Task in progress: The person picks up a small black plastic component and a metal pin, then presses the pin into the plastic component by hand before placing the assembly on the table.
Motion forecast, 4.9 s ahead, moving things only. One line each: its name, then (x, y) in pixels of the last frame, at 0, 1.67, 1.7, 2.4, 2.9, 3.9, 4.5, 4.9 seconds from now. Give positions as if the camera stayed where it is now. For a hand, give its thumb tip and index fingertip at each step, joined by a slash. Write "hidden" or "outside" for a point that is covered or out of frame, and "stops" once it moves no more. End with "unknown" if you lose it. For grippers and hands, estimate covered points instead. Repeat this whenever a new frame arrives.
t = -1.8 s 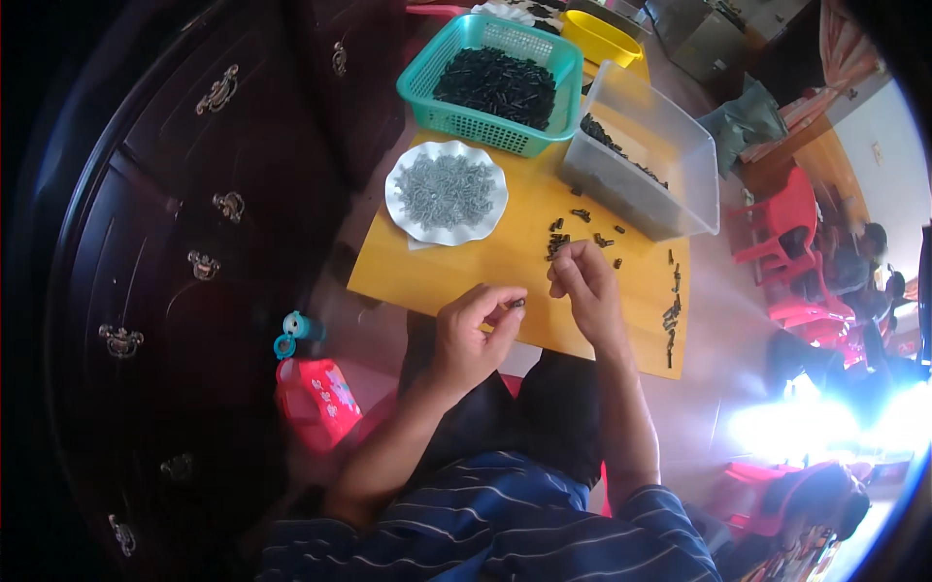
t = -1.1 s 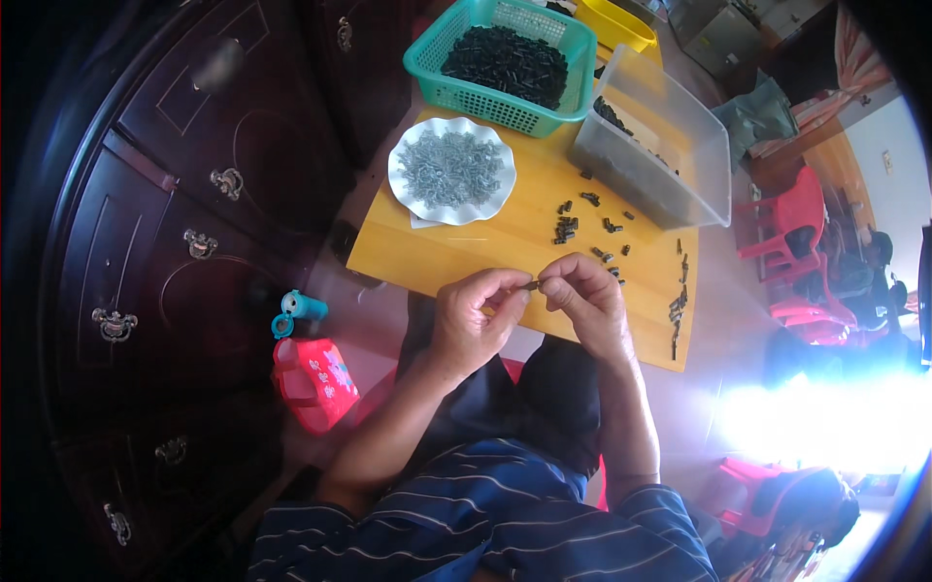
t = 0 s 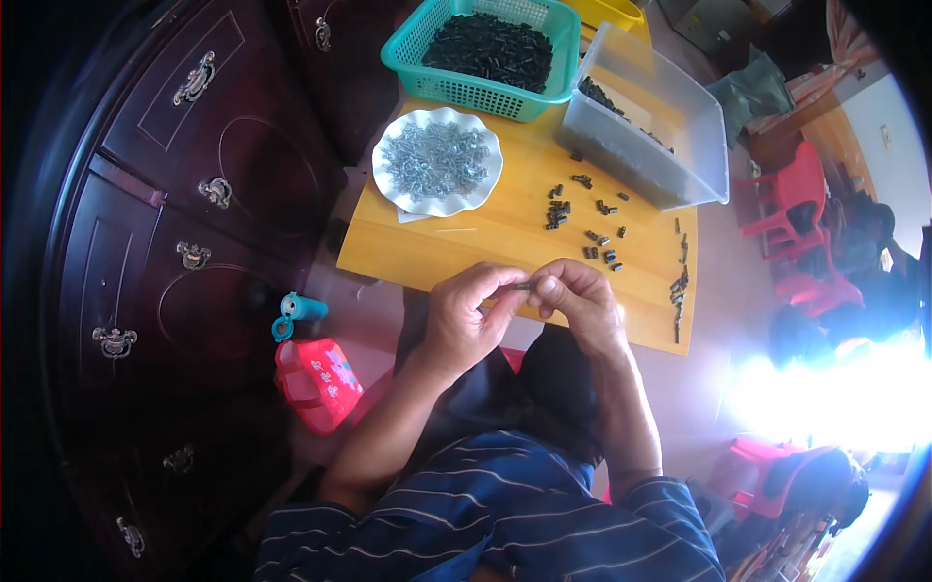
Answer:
small black plastic piece with metal pin: (520, 285) (532, 303) (530, 302) hidden hidden hidden hidden hidden
left hand: (518, 287)/(521, 271) (528, 305)/(535, 291) (528, 305)/(535, 289) (529, 303)/(531, 274) (529, 306)/(529, 280) (529, 304)/(530, 278) (511, 285)/(510, 259) (520, 291)/(520, 281)
right hand: (543, 275)/(532, 280) (550, 290)/(535, 311) (548, 292)/(535, 312) (545, 282)/(516, 291) (546, 284)/(513, 288) (547, 281)/(509, 290) (522, 239)/(523, 233) (584, 115)/(592, 90)

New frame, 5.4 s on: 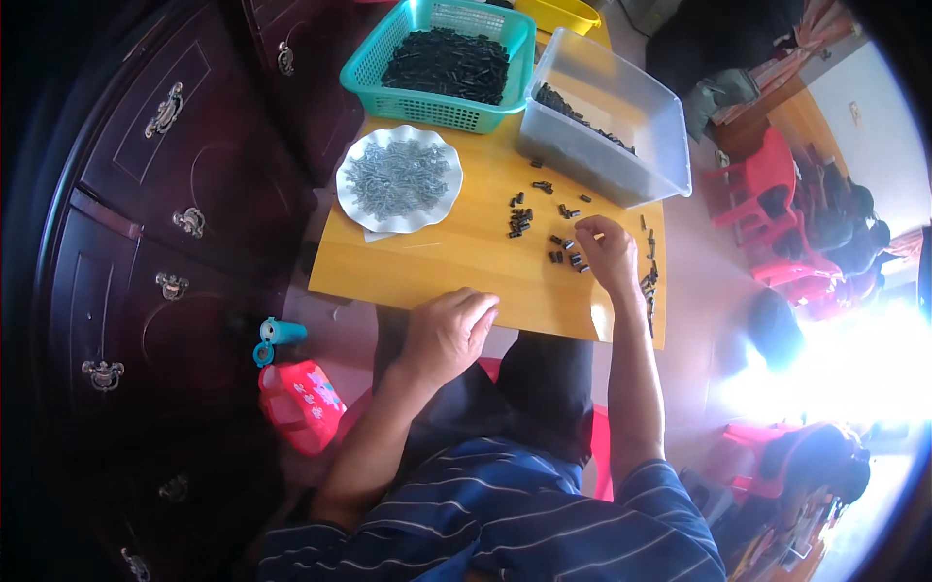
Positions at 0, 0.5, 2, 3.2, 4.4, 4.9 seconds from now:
small black plastic piece: hidden hidden hidden (535, 263) (491, 302) (478, 296)
left hand: (490, 308)/(492, 299) (492, 308)/(491, 301) (515, 327)/(518, 320) (493, 297)/(491, 293) (491, 304)/(494, 287) (477, 297)/(480, 286)
right hand: (582, 231)/(582, 226) (572, 238)/(572, 232) (524, 321)/(529, 309) (545, 252)/(534, 248) (507, 292)/(491, 298) (574, 216)/(576, 203)

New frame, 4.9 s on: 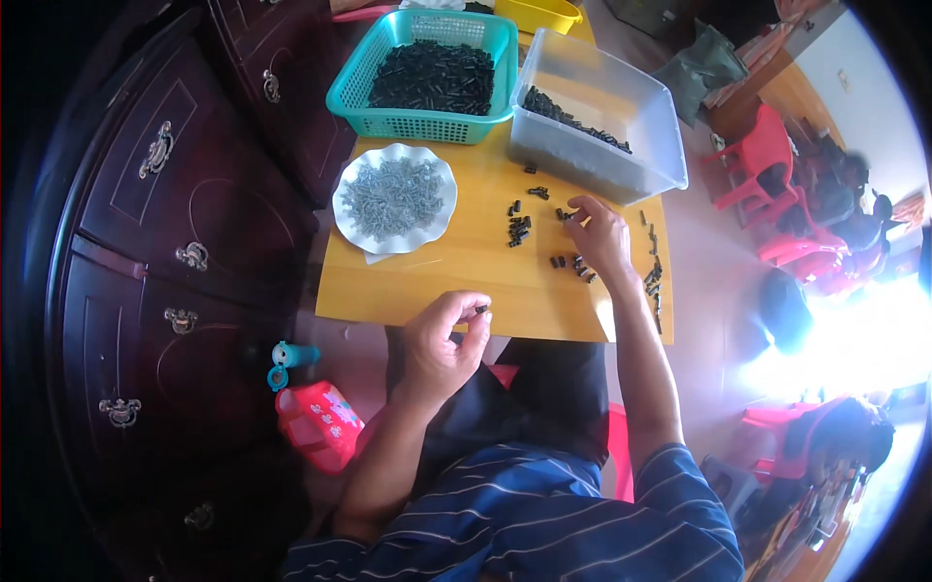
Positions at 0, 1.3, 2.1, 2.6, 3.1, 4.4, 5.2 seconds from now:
small black plastic piece: (482, 308) (487, 309) (486, 303) (493, 300) (495, 308) (500, 309) (500, 316)
small black plastic piece: hidden hidden (512, 291) (513, 301) (513, 308) (511, 309) (507, 318)
left hand: (482, 310)/(483, 299) (488, 311)/(488, 299) (489, 306)/(483, 293) (490, 308)/(489, 288) (494, 314)/(492, 296) stops
right hand: (574, 218)/(574, 205) (559, 188)/(553, 183) (519, 284)/(518, 277) (521, 298)/(519, 289) (519, 306)/(519, 297) (515, 309)/(516, 306) (515, 315)/(516, 313)

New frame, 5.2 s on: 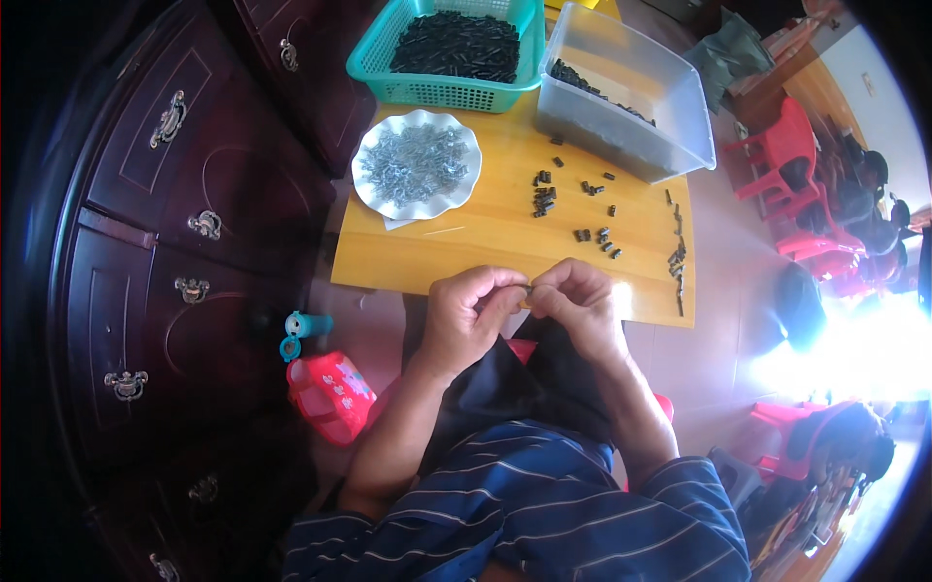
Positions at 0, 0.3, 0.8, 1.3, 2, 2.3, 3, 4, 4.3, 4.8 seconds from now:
left hand: (518, 286)/(520, 278) (523, 291)/(527, 282) (529, 297)/(532, 260) (527, 299)/(527, 267) (528, 297)/(532, 273) (527, 297)/(529, 266) (523, 283)/(522, 269) (520, 286)/(521, 276) stops
right hand: (538, 287)/(539, 284) (544, 289)/(540, 290) (540, 285)/(529, 287) (548, 275)/(521, 285) (544, 280)/(514, 293) (534, 281)/(514, 297) (516, 54)/(527, 32) (451, 159)/(445, 159) (459, 156)/(457, 155) (576, 183)/(579, 175)

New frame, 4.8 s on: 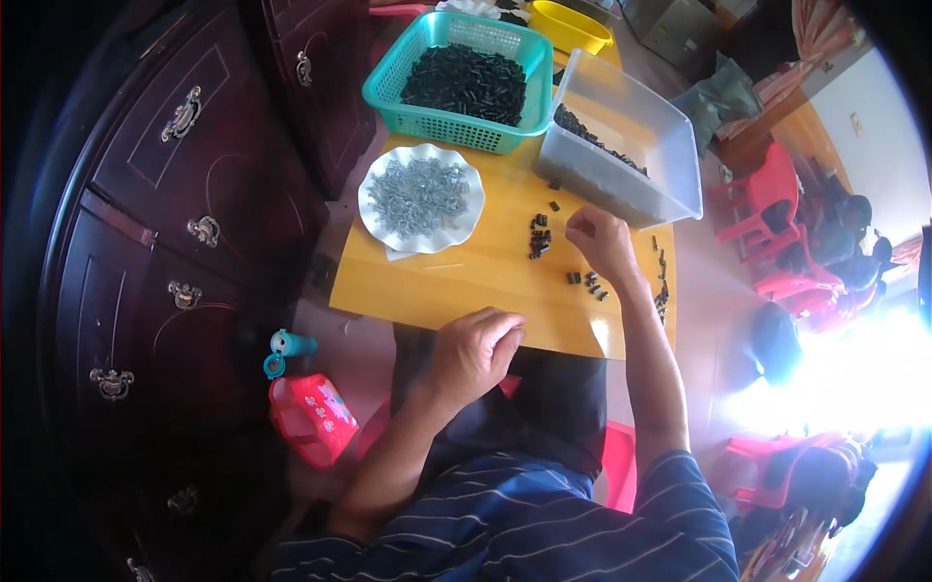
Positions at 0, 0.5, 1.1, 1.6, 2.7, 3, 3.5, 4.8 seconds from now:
left hand: (516, 328)/(519, 320) (517, 329)/(519, 320) (519, 328)/(521, 311) (511, 330)/(510, 315) (511, 322)/(509, 320) (517, 329)/(514, 329) (505, 310)/(507, 301) (501, 303)/(496, 300)
right hand: (570, 228)/(574, 220) (587, 244)/(590, 232) (534, 306)/(525, 297) (520, 311)/(517, 299) (545, 242)/(544, 224) (484, 203)/(483, 170) (536, 276)/(523, 275) (512, 307)/(513, 307)

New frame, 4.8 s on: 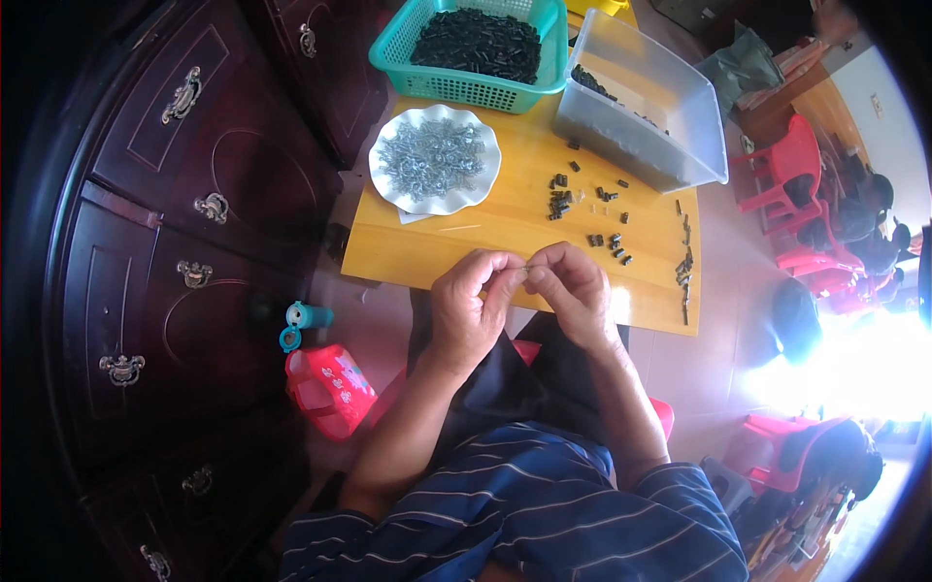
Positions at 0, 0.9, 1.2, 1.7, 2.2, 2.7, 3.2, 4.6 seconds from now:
thin metal pin: (526, 266) (525, 273) (527, 274) (527, 274) (524, 275) (558, 300) (566, 314) hidden
small black plastic piece: hidden hidden hidden hidden (571, 238) (566, 304) (573, 317) (581, 313)
left hand: (518, 264)/(513, 261) (522, 269)/(518, 271) (523, 271)/(518, 270) (522, 270)/(517, 271) (520, 271)/(515, 271) (549, 293)/(547, 293) (564, 311)/(560, 304) (534, 217)/(530, 213)
right hand: (531, 269)/(532, 269) (588, 219)/(592, 217) (595, 206)/(598, 205) (563, 215)/(562, 209) (572, 239)/(576, 232) (576, 304)/(568, 294) (580, 316)/(576, 310) (590, 311)/(585, 304)

